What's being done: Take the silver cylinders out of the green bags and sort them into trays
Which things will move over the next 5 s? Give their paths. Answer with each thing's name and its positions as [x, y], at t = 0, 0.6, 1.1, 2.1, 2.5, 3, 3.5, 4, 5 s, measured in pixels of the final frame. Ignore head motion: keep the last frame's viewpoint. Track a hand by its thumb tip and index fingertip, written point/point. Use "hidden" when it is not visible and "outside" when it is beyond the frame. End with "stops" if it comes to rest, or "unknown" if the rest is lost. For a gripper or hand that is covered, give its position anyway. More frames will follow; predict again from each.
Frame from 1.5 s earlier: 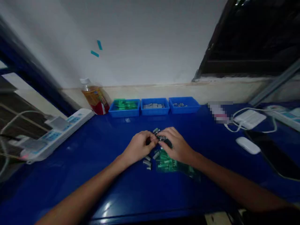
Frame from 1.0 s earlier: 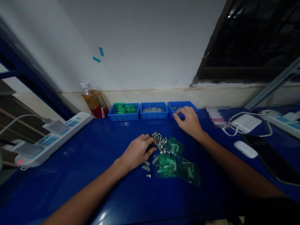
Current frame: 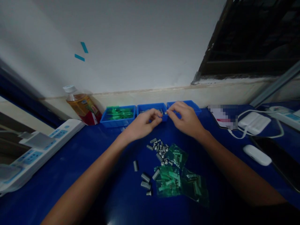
short silver screw: hidden hidden hidden [155, 127] [176, 110] hidden hidden hidden hidden
left hand: [161, 120]/[162, 119] [157, 124]/[155, 126] [140, 133]/[143, 132] [155, 125]/[155, 117] [153, 140]/[155, 144] [152, 136]/[153, 137] [152, 137]/[154, 137] [158, 124]/[156, 123] [159, 130]/[158, 119]
right hand: [168, 111]/[169, 116] [160, 121]/[160, 118] [154, 134]/[154, 132] [160, 127]/[157, 127] [177, 110]/[181, 108] [157, 130]/[157, 128] [158, 131]/[159, 133] [159, 129]/[159, 130] [159, 131]/[156, 130]

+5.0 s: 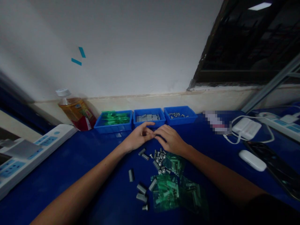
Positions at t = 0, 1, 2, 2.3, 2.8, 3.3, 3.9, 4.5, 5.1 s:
short silver screw: hidden [156, 132] [172, 116] hidden hidden hidden hidden hidden hidden
short silver screw: hidden hidden hidden [153, 131] [157, 134] [175, 115] hidden hidden hidden
short silver screw: hidden hidden hidden hidden hidden hidden [155, 135] [173, 116] hidden
left hand: [156, 136]/[155, 125] [157, 130]/[155, 136] [151, 148]/[151, 148] [154, 130]/[151, 134] [156, 132]/[153, 133] [153, 151]/[160, 153] [154, 133]/[153, 139] [154, 153]/[161, 153] [153, 153]/[157, 154]
right hand: [157, 137]/[153, 136] [159, 133]/[157, 134] [173, 117]/[173, 117] [159, 133]/[158, 130] [158, 135]/[157, 135] [175, 116]/[175, 117] [156, 137]/[154, 135] [172, 117]/[174, 118] [164, 144]/[164, 139]

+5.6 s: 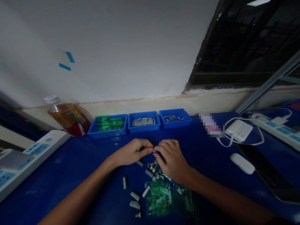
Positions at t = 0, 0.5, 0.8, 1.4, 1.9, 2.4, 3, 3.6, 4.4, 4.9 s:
short silver screw: [154, 151] [170, 119] hidden hidden hidden hidden hidden hidden hidden hidden
left hand: [154, 150]/[153, 154] [152, 154]/[158, 154] [154, 158]/[157, 157] [159, 150]/[154, 145] [154, 155]/[154, 156] [161, 148]/[159, 156] [149, 165]/[152, 167] [153, 170]/[150, 160] [142, 164]/[145, 164] [140, 162]/[143, 161]
right hand: [155, 154]/[153, 153] [170, 120]/[172, 121] [165, 132]/[166, 132] [161, 152]/[161, 150] [164, 129]/[165, 126] [163, 150]/[161, 149] [168, 130]/[169, 127] [155, 175]/[151, 175] [152, 157]/[150, 157] [145, 161]/[144, 161]

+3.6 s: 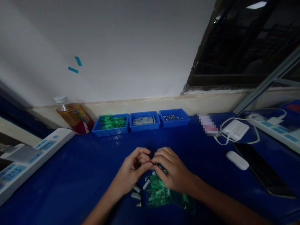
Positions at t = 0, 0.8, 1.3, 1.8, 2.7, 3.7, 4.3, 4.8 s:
short silver screw: hidden hidden hidden hidden hidden hidden [154, 153] [169, 122]
left hand: [153, 163]/[151, 155] [143, 159]/[145, 160] [141, 157]/[144, 157] [138, 160]/[143, 157] [144, 157]/[146, 155] [153, 161]/[156, 162] [155, 152]/[149, 156] [159, 161]/[160, 156]
right hand: [154, 168]/[152, 168] [152, 153]/[151, 153] [146, 157]/[145, 157] [154, 154]/[151, 156] [152, 145]/[153, 146] [160, 149]/[159, 151] [156, 155]/[152, 154] [169, 125]/[166, 121]

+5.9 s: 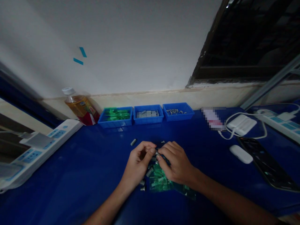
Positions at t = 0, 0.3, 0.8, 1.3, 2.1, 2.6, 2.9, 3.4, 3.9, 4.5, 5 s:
short silver screw: [157, 153] [176, 115] hidden hidden hidden hidden hidden hidden hidden hidden hidden
left hand: [155, 149]/[155, 148] [157, 149]/[158, 148] [156, 147]/[156, 147] [158, 148]/[156, 145] [158, 147]/[155, 148] [163, 146]/[166, 145] [162, 147]/[164, 148] [158, 146]/[159, 150] [146, 147]/[153, 146] [136, 143]/[139, 140] [156, 156]/[157, 150]
right hand: [159, 155]/[159, 159] [175, 116]/[176, 120] [164, 148]/[163, 142] [161, 154]/[161, 154] [162, 151]/[160, 146] [171, 123]/[173, 128] [177, 121]/[180, 118] [161, 149]/[160, 147] [171, 121]/[174, 117] [152, 143]/[151, 143] [172, 116]/[172, 111]

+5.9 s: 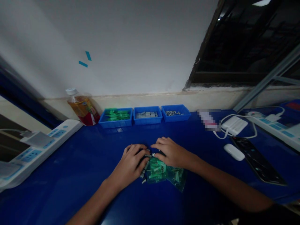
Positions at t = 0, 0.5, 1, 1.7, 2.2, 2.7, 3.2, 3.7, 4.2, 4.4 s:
short silver screw: [144, 181] [144, 181] [144, 181] [144, 181] [144, 181] [146, 190] [153, 170] [161, 150] [160, 145] hidden
short silver screw: hidden hidden [151, 157] [150, 158] [171, 112] hidden hidden hidden hidden hidden
right hand: [155, 154]/[152, 150] [155, 146]/[154, 149] [152, 157]/[153, 158] [150, 162]/[148, 161] [172, 111]/[175, 113] [175, 131]/[176, 130] [160, 168]/[153, 163] [159, 154]/[159, 161] [161, 150]/[161, 150] [170, 117]/[171, 117]

